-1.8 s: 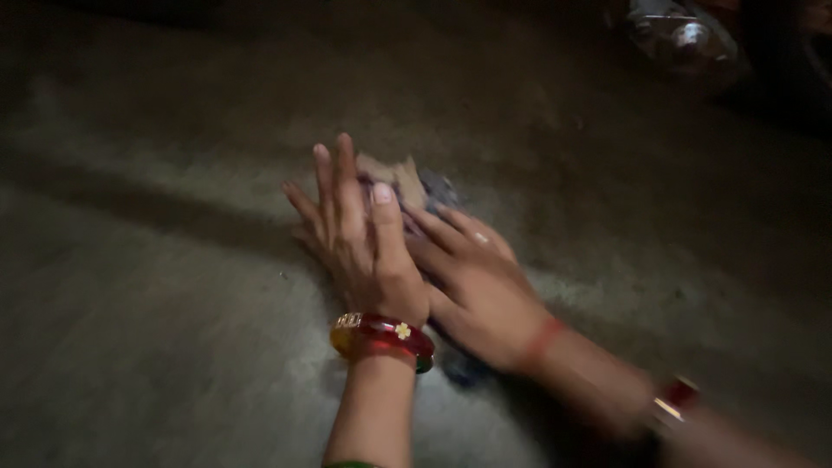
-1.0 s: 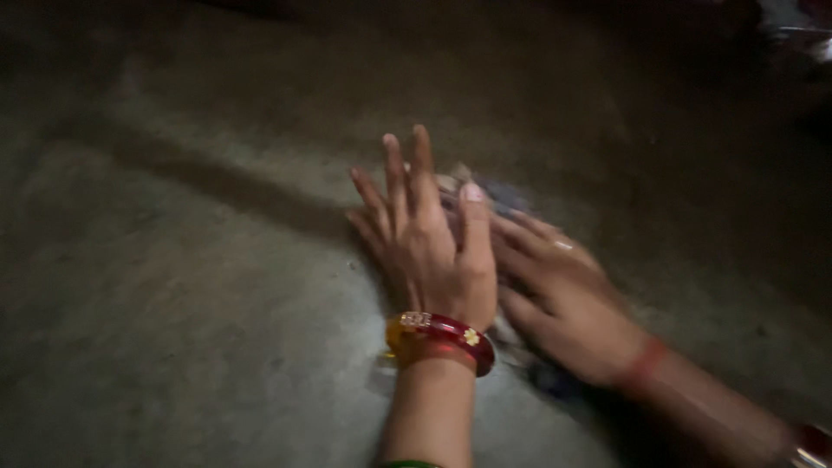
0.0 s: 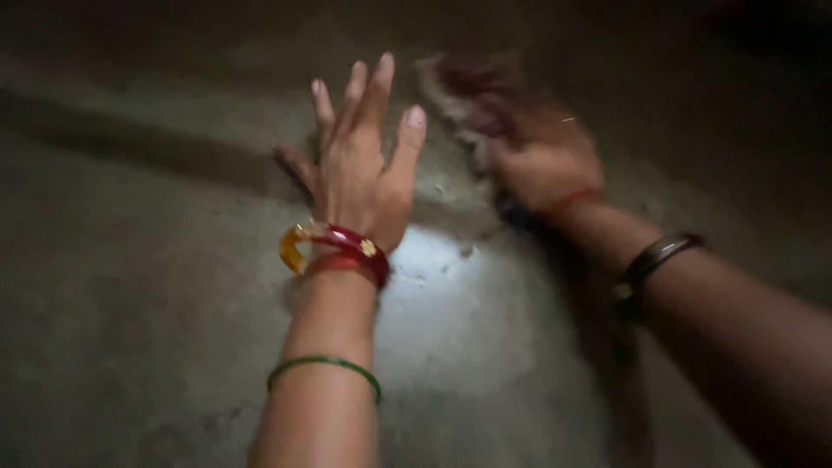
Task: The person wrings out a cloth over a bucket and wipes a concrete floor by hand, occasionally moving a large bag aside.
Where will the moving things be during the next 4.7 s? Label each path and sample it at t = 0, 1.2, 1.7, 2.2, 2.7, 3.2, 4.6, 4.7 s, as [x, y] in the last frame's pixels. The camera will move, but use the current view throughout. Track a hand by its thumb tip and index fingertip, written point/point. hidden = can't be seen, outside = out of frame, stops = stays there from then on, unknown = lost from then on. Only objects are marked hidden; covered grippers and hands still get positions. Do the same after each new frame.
purple and blue patterned rag: [481, 110] [465, 133] [303, 190] [295, 191] [371, 135] [324, 196] [175, 146] [138, 138]
left hand: [417, 117]/[385, 60] [494, 158]/[485, 78] [338, 217]/[307, 147] [239, 216]/[226, 147] [318, 186]/[252, 126] [278, 154]/[193, 92] [226, 143]/[179, 95] [207, 136]/[166, 92]
right hand: [485, 146]/[482, 95] [516, 203]/[556, 139] [404, 236]/[428, 168] [272, 268]/[273, 204] [360, 182]/[369, 132] [347, 251]/[341, 203] [231, 248]/[208, 178] [232, 228]/[230, 155]

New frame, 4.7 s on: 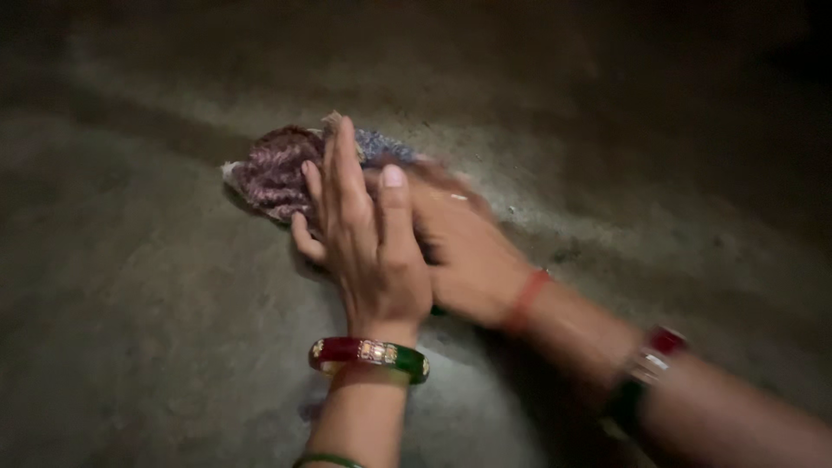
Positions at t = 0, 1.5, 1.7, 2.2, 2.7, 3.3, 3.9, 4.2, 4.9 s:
purple and blue patterned rag: [316, 169] [157, 212] [275, 230] [605, 262] [824, 398] outside outside outside outside
left hand: [396, 173]/[341, 121] [265, 220]/[187, 175] [390, 258]/[312, 194] [680, 336]/[662, 267] [824, 374]/[777, 301] outside outside outside outside
right hand: [393, 262]/[385, 184] [408, 209]/[451, 148] [451, 225]/[468, 161] [711, 355]/[697, 303] [755, 450]/[812, 387] outside outside outside outside

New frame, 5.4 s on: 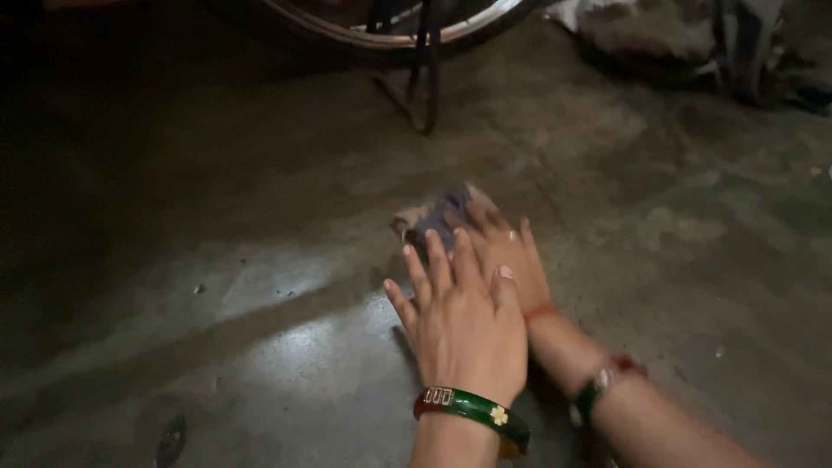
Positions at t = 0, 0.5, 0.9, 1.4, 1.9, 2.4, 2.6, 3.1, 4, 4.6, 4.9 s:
purple and blue patterned rag: [445, 221] [530, 202] [587, 195] [386, 295] [480, 184] [535, 278] [508, 264] [349, 273] [414, 262] [542, 223] [520, 263]
left hand: [498, 272]/[447, 226] [491, 260]/[443, 227] [533, 270]/[531, 226] [452, 257]/[400, 223] [438, 251]/[393, 220] [485, 261]/[449, 231] [488, 259]/[448, 231] [471, 252]/[431, 230] [467, 258]/[426, 232] [473, 273]/[431, 232] [482, 282]/[433, 232]
right hand: [452, 262]/[453, 215] [552, 152]/[563, 148] [681, 12]/[629, 24] [369, 297]/[381, 243] [470, 179]/[497, 142] [513, 322]/[532, 263] [494, 306]/[501, 248] [330, 287]/[339, 240] [392, 314]/[389, 267] [523, 237]/[554, 205] [496, 327]/[527, 288]

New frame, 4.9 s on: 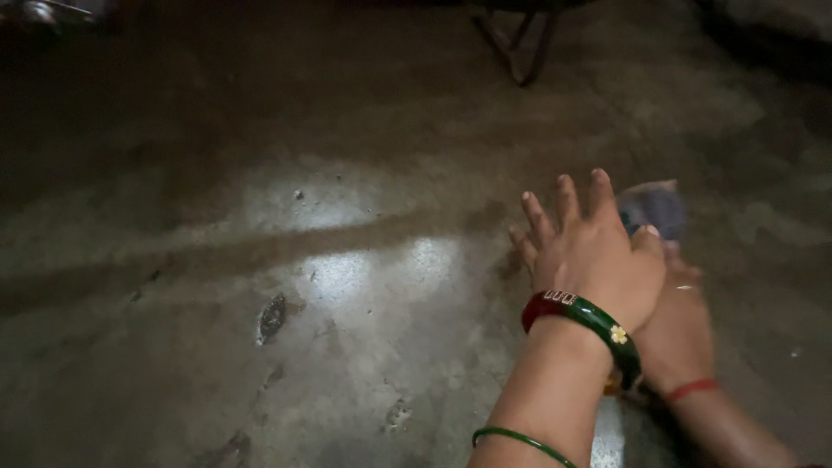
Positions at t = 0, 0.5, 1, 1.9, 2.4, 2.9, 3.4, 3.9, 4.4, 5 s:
purple and blue patterned rag: [647, 227] [583, 161] [704, 240] [797, 233] [778, 233] outside outside [821, 252] [830, 323] [727, 267]
left hand: [644, 230]/[587, 171] [644, 225]/[597, 172] [722, 285]/[670, 209] [783, 306]/outside [742, 257]/[759, 205] outside outside outside/[775, 199] [794, 283]/outside [808, 309]/outside
right hand: [607, 287]/[644, 256] [576, 192]/[601, 150] [697, 215]/[712, 201] outside outside outside outside [755, 351]/[717, 333] outside/[799, 305] [728, 339]/[703, 322]

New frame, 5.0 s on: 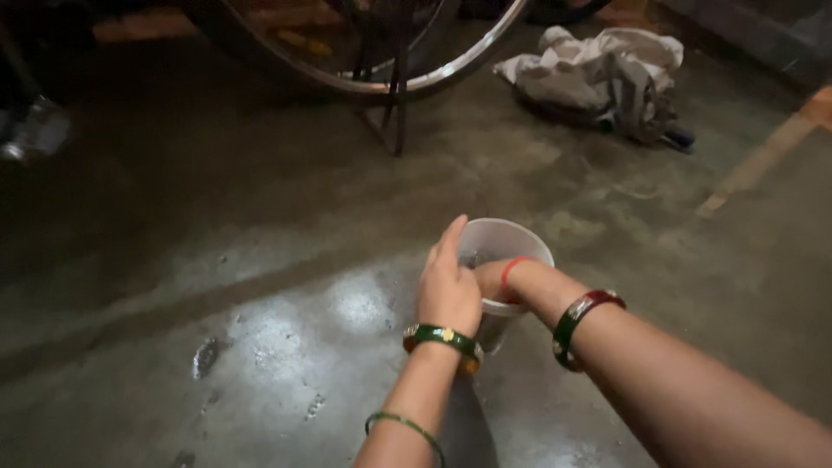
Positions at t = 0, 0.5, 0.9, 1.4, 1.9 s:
purple and blue patterned rag: [473, 264] [469, 291] [463, 301] [467, 290] [463, 292]
small white bucket with green label: [498, 283] [496, 306] [489, 310] [493, 305] [481, 300]
left hand: [456, 270]/[457, 215] [447, 259]/[447, 247] [440, 257]/[461, 241] [441, 255]/[460, 238] [438, 248]/[455, 232]
right hand: [480, 308]/[474, 303] [480, 337]/[466, 328] [471, 349]/[461, 332] [467, 332]/[464, 327] [471, 315]/[462, 308]

